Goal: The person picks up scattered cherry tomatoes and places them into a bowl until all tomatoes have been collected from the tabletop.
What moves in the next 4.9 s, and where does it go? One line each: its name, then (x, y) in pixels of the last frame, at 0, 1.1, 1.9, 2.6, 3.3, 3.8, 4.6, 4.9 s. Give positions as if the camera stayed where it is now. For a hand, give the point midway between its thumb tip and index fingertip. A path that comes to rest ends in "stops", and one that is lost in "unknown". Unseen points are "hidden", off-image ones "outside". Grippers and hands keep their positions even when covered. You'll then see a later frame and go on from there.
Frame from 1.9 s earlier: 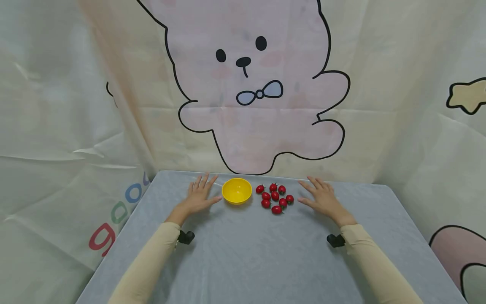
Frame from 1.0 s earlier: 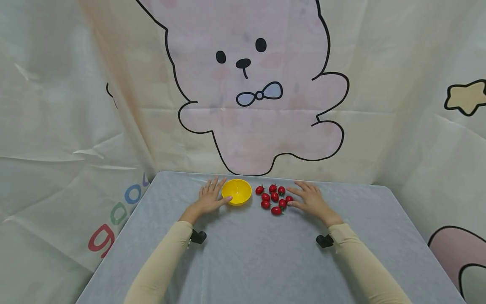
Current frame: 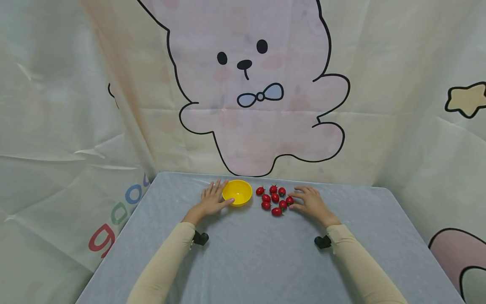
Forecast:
red cherry tomato: (289, 201) (291, 194) (287, 188) (283, 186) (275, 183) (265, 182) (253, 182) (249, 184)
right hand: (293, 202) (295, 198) (290, 192) (286, 189) (278, 186) (268, 184) (256, 185) (252, 187)

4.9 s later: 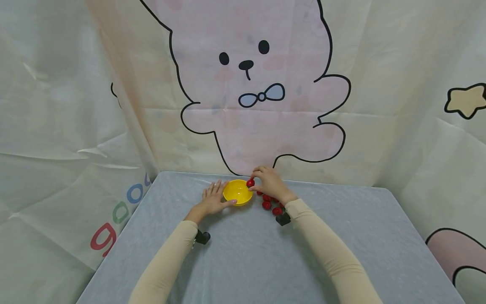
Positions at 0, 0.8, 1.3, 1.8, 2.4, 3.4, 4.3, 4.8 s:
red cherry tomato: (251, 183) (243, 188) (239, 191) stops
right hand: (253, 186) (245, 191) (242, 192) (240, 193) (241, 192) (253, 186) (276, 183) (283, 184)

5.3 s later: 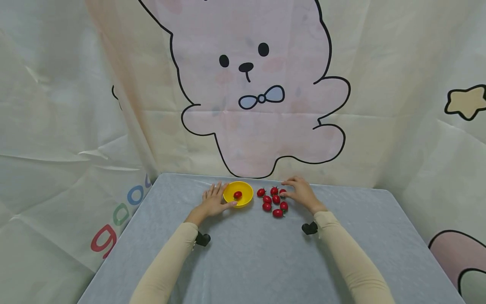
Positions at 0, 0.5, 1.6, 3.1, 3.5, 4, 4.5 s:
red cherry tomato: (283, 193) (283, 193) (283, 192) (278, 183) (273, 183) (266, 181) (261, 182)
right hand: (285, 190) (286, 193) (286, 195) (281, 186) (275, 185) (268, 184) (263, 184)

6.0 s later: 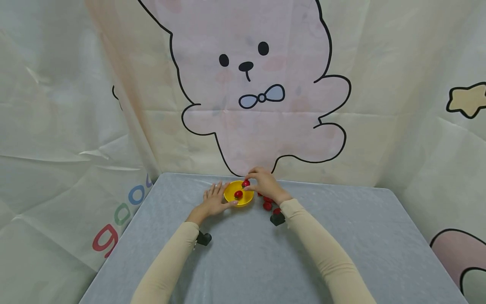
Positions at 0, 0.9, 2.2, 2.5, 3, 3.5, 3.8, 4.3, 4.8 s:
red cherry tomato: (246, 184) (245, 189) (245, 193) (244, 199) stops
right hand: (247, 186) (246, 191) (245, 196) (245, 196) (246, 190) (254, 185) (261, 182) (270, 184) (279, 188)

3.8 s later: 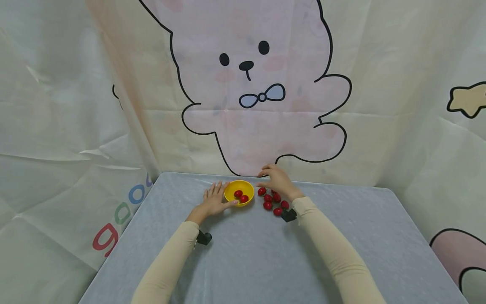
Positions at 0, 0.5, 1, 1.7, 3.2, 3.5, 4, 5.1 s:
right hand: (261, 182) (270, 183) (280, 188) (285, 199) (289, 206) (291, 209) (290, 209) (289, 199)

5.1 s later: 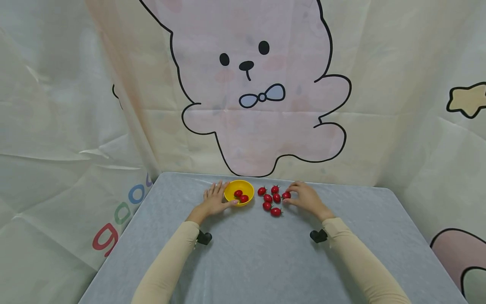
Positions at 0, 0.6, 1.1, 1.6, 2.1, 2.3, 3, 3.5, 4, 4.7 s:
red cherry tomato: (286, 196) (280, 191) (274, 189) (270, 187) (266, 186) (264, 185) (256, 184) (250, 185) (246, 187) (243, 190)
right hand: (289, 199) (282, 193) (276, 191) (272, 189) (268, 188) (266, 187) (257, 186) (252, 187) (247, 189) (244, 192)

